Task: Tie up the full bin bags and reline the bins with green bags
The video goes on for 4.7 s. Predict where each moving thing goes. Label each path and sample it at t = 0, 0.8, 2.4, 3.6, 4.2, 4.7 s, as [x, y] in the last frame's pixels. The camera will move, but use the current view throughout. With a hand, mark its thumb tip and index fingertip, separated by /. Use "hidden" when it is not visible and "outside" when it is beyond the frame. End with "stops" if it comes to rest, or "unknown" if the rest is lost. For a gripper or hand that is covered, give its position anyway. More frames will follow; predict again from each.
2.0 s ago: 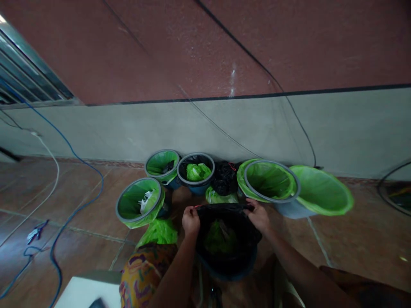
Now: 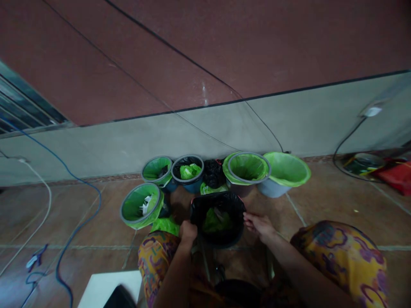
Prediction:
left hand: [194, 226]/[195, 227] [196, 194]/[199, 197] [222, 205]/[223, 200] [213, 200]/[213, 209] [215, 199]/[217, 207] [216, 196]/[216, 202]
right hand: [244, 213]/[245, 217] [242, 205]/[240, 200] unknown

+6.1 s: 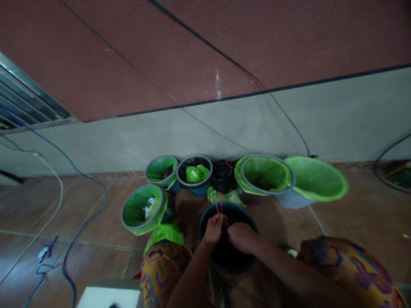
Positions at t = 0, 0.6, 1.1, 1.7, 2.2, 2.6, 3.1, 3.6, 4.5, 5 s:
left hand: [225, 215]/[228, 221] [237, 239]/[239, 239] [231, 223]/[234, 233] [232, 223]/[234, 227] [233, 234]/[237, 231] [227, 227]/[234, 223] [228, 225]/[232, 217] [225, 224]/[230, 221] [226, 225]/[229, 221] [225, 231]/[226, 229]
right hand: [233, 242]/[235, 247] [232, 225]/[229, 229] [238, 227]/[237, 227] [230, 231]/[230, 239] [235, 226]/[227, 227] [234, 227]/[231, 230] [234, 232]/[230, 231] [231, 228]/[230, 229] [230, 218]/[231, 221] [231, 218]/[232, 222]

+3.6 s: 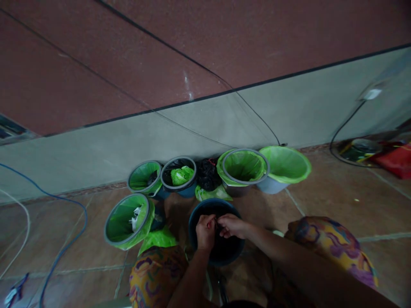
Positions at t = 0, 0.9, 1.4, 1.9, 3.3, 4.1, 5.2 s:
left hand: [211, 220]/[217, 217] [212, 221]/[216, 217] [213, 228]/[214, 225] [211, 228]/[214, 227] [209, 226]/[209, 231] [214, 220]/[215, 226] [213, 223]/[215, 224]
right hand: [218, 223]/[217, 224] [215, 214]/[217, 217] [216, 213]/[218, 217] [218, 213]/[219, 216] [215, 215]/[217, 219] [213, 218]/[214, 220] [218, 223]/[215, 225]

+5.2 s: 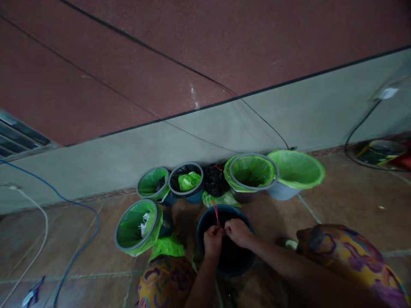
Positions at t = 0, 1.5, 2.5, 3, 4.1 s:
left hand: [222, 230]/[224, 231] [222, 233]/[227, 236] [227, 236]/[223, 243] [216, 238]/[217, 237] [213, 245]/[216, 246]

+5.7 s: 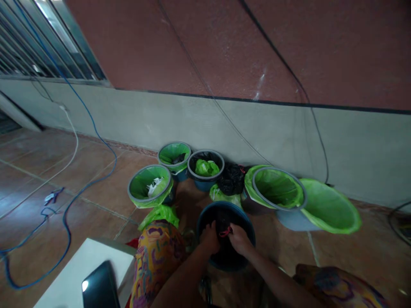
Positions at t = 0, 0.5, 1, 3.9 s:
black bin bag with red drawstring: [223, 229] [223, 227] [224, 220] [211, 159]
blue bin with grey rim and black liner: [206, 169] [206, 169] [206, 169] [189, 191]
left hand: [219, 246]/[215, 223] [218, 231]/[221, 228] [218, 222]/[225, 217] [179, 197]/[177, 203]

